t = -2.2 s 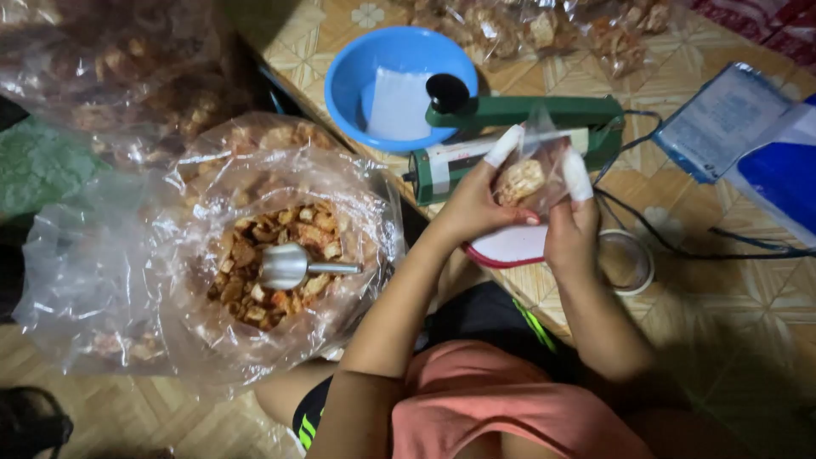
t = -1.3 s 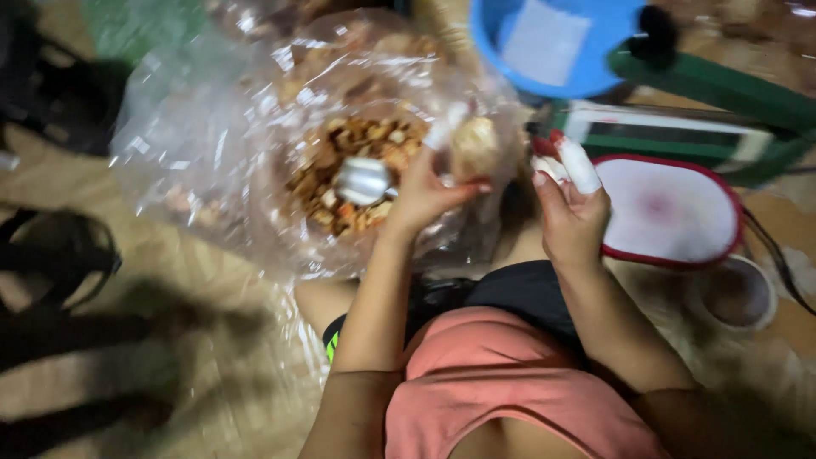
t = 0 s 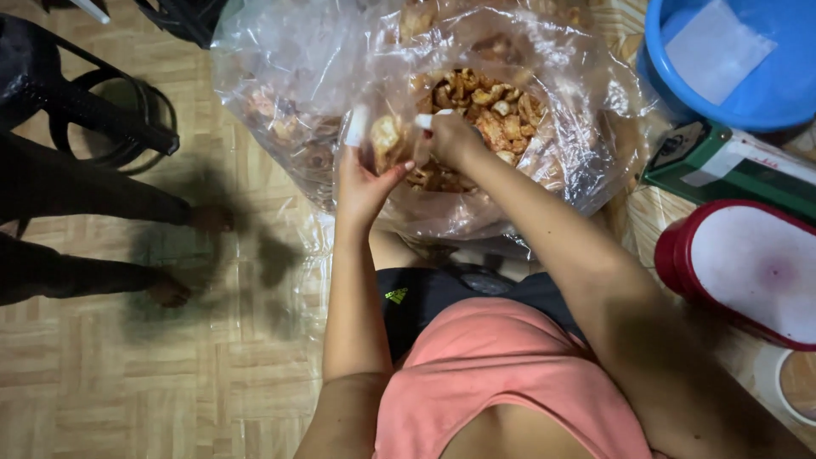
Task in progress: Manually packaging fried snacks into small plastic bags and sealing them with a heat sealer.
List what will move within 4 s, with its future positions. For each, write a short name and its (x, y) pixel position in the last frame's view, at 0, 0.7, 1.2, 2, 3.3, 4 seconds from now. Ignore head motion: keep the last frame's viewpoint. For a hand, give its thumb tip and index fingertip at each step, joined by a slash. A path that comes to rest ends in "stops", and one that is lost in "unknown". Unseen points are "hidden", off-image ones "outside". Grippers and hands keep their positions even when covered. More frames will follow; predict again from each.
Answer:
small clear snack bag: (388, 130) (391, 138) (469, 144) (696, 200) outside outside
left hand: (422, 167)/(367, 113) (424, 180)/(374, 131) (464, 186)/(444, 120) (657, 260)/(683, 164) outside (758, 132)/(775, 76)
right hand: (422, 146)/(433, 150) (415, 163)/(386, 149) (550, 118)/(587, 63) (786, 244)/(730, 230) outside outside

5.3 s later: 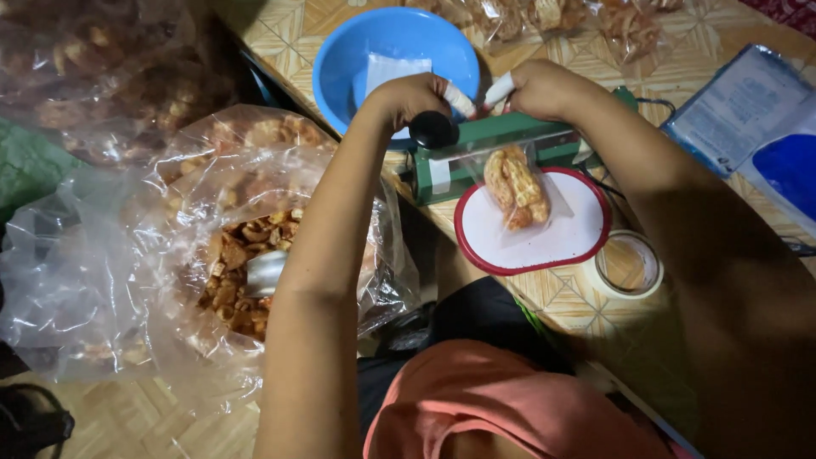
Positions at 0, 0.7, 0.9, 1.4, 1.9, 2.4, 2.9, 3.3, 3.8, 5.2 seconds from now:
small clear snack bag: (514, 182) (511, 177) (511, 177) (510, 174) (506, 177) (503, 203) (542, 68) hidden hidden hidden
small clear snack bag: hidden hidden hidden hidden hidden hidden hidden (410, 137) (342, 162) (203, 329)
metal scoop: (269, 273) (269, 273) (269, 273) (269, 273) (269, 273) (269, 273) (269, 273) (269, 273) (269, 273) (266, 198)
green heat sealer: (523, 143) (519, 134) (515, 128) (526, 128) (527, 134) (516, 137) (492, 129) stops
left hand: (447, 123)/(463, 118) (478, 68)/(454, 79) (471, 61)/(451, 77) (477, 56)/(457, 70) (483, 59)/(462, 74) (498, 31)/(478, 60) (427, 110)/(403, 139) (409, 160)/(416, 150) (317, 176)/(308, 121) (187, 359)/(172, 344)
right hand: (525, 107)/(492, 107) (513, 82)/(506, 62) (564, 112)/(564, 94) (527, 181)/(524, 165) (511, 190)/(509, 153) (544, 245)/(523, 196) (616, 82)/(617, 77) (603, 178)/(611, 118) (459, 235)/(455, 198) (294, 204)/(298, 201)

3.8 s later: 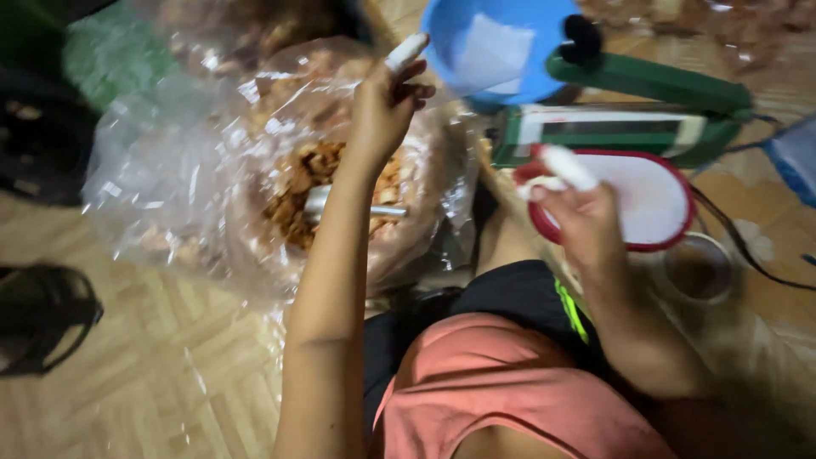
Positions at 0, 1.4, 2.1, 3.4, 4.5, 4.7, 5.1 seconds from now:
small clear snack bag: (440, 96) (264, 227) (224, 228) (222, 191) (331, 183) stops
metal scoop: (326, 204) (344, 122) (336, 162) (321, 178) (369, 158) (360, 162) (343, 158)
left hand: (411, 105)/(422, 42) (244, 249)/(234, 232) (223, 248)/(207, 232) (231, 227)/(209, 186) (334, 179)/(329, 172) (337, 191)/(331, 181) (325, 181)/(321, 172)
right hand: (538, 198)/(544, 160) (367, 136)/(371, 134) (363, 173)/(369, 165) (355, 192)/(353, 182) (412, 163)/(428, 151) (402, 163)/(411, 153) (397, 136)/(401, 145)

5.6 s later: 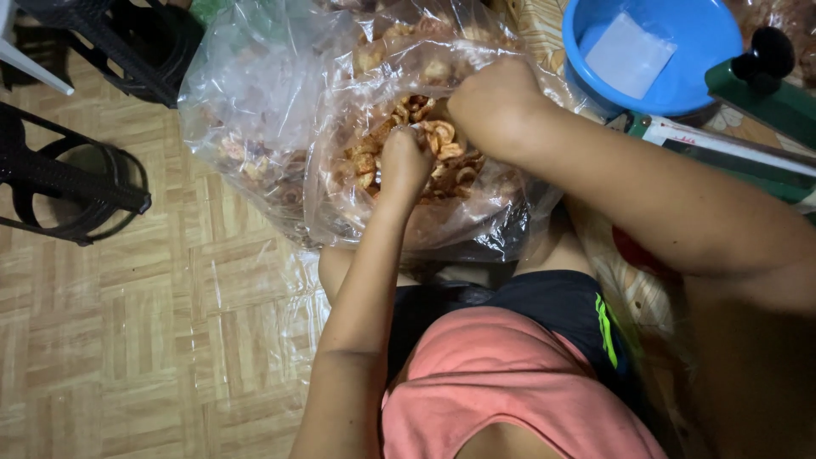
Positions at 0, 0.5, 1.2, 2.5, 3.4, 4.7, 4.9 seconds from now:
small clear snack bag: (431, 159) (397, 148) (531, 142) outside outside (727, 244) (734, 239)
metal scoop: (444, 125) (451, 129) (461, 152) stops
green heat sealer: (729, 134) (729, 134) (729, 134) (729, 134) (729, 134) (759, 180) (780, 184)
left hand: (420, 153)/(423, 155) (392, 123)/(379, 124) (534, 149)/(542, 65) (814, 205)/outside (806, 205)/outside (698, 113)/(717, 117) (714, 125)/(747, 130)
right hand: (496, 123)/(504, 124) (493, 143)/(481, 107) (573, 119)/(605, 60) outside outside (809, 154)/(784, 137) outside/(782, 135)

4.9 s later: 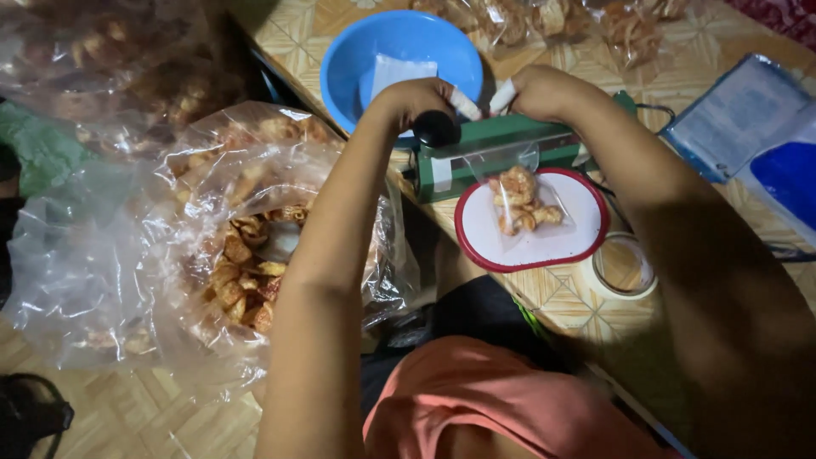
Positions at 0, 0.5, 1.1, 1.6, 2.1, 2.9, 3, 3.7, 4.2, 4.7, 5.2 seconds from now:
small clear snack bag: (520, 195) (515, 185) (515, 185) (506, 174) (510, 182) hidden hidden hidden hidden hidden hidden
small clear snack bag: hidden hidden hidden hidden hidden hidden hidden (374, 128) (196, 252) (179, 313) (150, 326)
metal scoop: (283, 237) (283, 237) (283, 237) (283, 237) (283, 237) (283, 237) (283, 237) (283, 237) (266, 238) (273, 219) (267, 256)
green heat sealer: (520, 143) (520, 141) (523, 140) (533, 141) (536, 136) (491, 126) stops
left hand: (452, 127)/(476, 118) (450, 117)/(439, 102) (477, 75)/(456, 98) (475, 85)/(460, 100) (488, 91)/(467, 100) (426, 120)/(403, 138) (434, 134)/(409, 147) (341, 146)/(333, 94) (177, 251)/(153, 238) (170, 320)/(152, 315) (119, 361)/(114, 329)
right hand: (524, 113)/(499, 110) (512, 107)/(507, 96) (546, 90)/(552, 72) (530, 191)/(525, 151) (530, 200)/(528, 162) (684, 11)/outside (680, 57)/outside (505, 213)/(503, 175) (317, 247)/(325, 245) (287, 194)/(290, 190) (287, 246)/(298, 247)

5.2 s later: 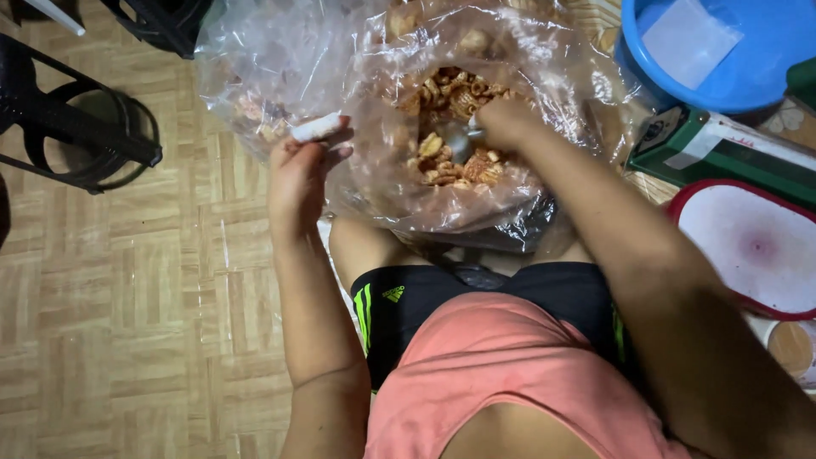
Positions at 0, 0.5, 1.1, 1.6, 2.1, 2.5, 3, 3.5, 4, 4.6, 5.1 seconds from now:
small clear snack bag: (357, 138) (348, 120) (340, 115) (396, 107) (418, 113) (441, 134) (454, 146) (462, 151) (448, 145) (439, 145) (455, 138)
metal scoop: (462, 138) (445, 140) (437, 139) (477, 106) (487, 115) (495, 115) (499, 130) (506, 123) (518, 102) (476, 119) hidden
left hand: (321, 151)/(332, 120) (343, 137)/(335, 104) (337, 140)/(332, 90) (390, 123)/(393, 95) (409, 118)/(405, 102) (439, 112)/(438, 99) (457, 152)/(452, 130) (458, 143)/(456, 144) (436, 145)/(435, 121) (432, 136)/(425, 118) (478, 162)/(468, 147)
right hand: (479, 140)/(488, 147) (490, 142)/(487, 147) (474, 164)/(474, 149) (509, 154)/(517, 134) (519, 166)/(523, 143) (548, 154)/(551, 132) (551, 151)/(572, 142) (557, 126)/(567, 121) (577, 114)/(588, 113) (450, 168)/(469, 141) (486, 156)/(490, 150)

